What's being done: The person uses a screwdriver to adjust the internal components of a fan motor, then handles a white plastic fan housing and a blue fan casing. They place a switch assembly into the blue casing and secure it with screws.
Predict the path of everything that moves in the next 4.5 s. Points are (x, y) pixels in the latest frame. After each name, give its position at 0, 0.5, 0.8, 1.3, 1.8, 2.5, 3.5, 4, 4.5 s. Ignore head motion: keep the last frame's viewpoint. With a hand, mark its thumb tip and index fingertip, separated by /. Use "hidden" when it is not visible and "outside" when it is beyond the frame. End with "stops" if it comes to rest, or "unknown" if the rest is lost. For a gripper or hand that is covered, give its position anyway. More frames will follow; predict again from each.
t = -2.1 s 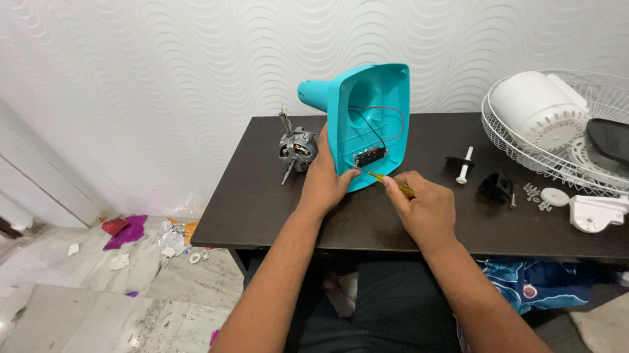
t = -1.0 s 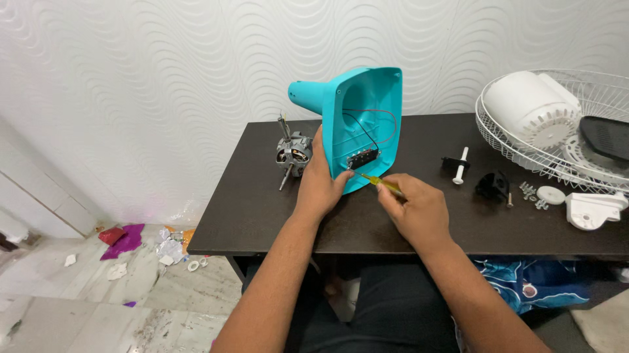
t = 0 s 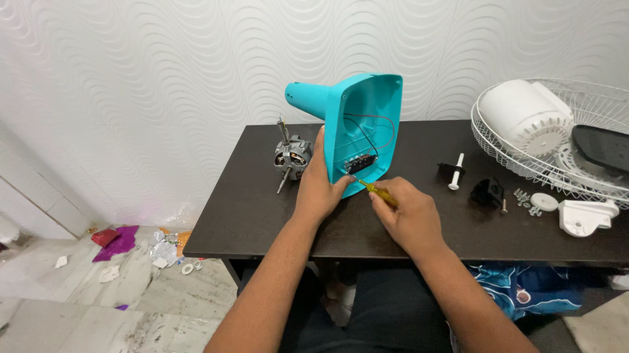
yellow-handled screwdriver: (374, 190) (369, 188) (364, 184) (362, 185) (363, 185) (418, 175) (419, 176) (414, 172) (407, 173)
left hand: (353, 181)/(321, 127) (353, 176)/(330, 135) (350, 177)/(328, 144) (349, 176)/(330, 144) (348, 178)/(329, 148) (349, 180)/(332, 149) (349, 180)/(332, 150) (347, 182)/(333, 149) (344, 182)/(326, 140)
right hand: (371, 196)/(376, 185) (371, 195)/(371, 183) (369, 198)/(369, 182) (368, 186)/(358, 193) (375, 186)/(363, 188) (411, 173)/(415, 165) (411, 171)/(415, 172) (415, 173)/(425, 170) (408, 178)/(415, 172)

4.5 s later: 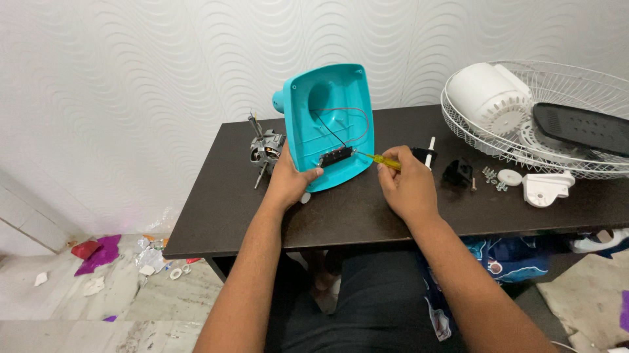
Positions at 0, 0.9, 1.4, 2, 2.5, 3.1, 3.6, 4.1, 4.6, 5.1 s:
yellow-handled screwdriver: (379, 159) (370, 170) (368, 170) (368, 170) (367, 172) (370, 163) (339, 174) (339, 177) (331, 176) (332, 176)
left hand: (321, 173)/(301, 132) (307, 182)/(308, 134) (309, 186)/(318, 154) (310, 184)/(316, 156) (309, 186)/(318, 160) (303, 178)/(308, 156) (303, 172)/(307, 153) (302, 172)/(307, 151) (301, 171)/(306, 142) (303, 171)/(304, 141)
right hand: (380, 163)/(387, 157) (374, 177)/(376, 169) (373, 174)/(367, 169) (374, 183)/(371, 167) (371, 177)/(367, 169) (369, 167)/(371, 162) (334, 179)/(332, 167) (332, 179)/(335, 170) (328, 182)/(327, 169) (331, 178)/(329, 169)

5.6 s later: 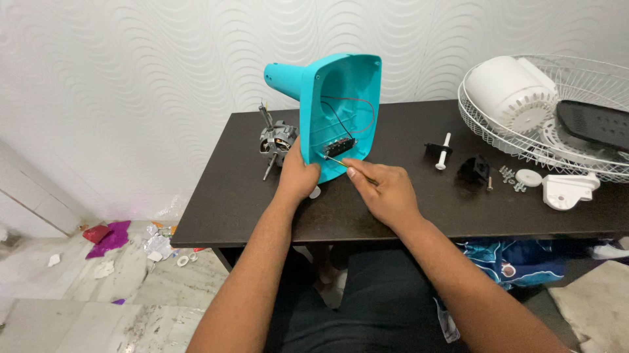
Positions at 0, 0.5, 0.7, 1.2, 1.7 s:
yellow-handled screwdriver: (349, 168) (390, 147) (387, 148) stops
right hand: (352, 171)/(348, 160) (388, 147)/(393, 140) (384, 151)/(387, 140) (382, 154)/(383, 143) (380, 153)/(383, 143)

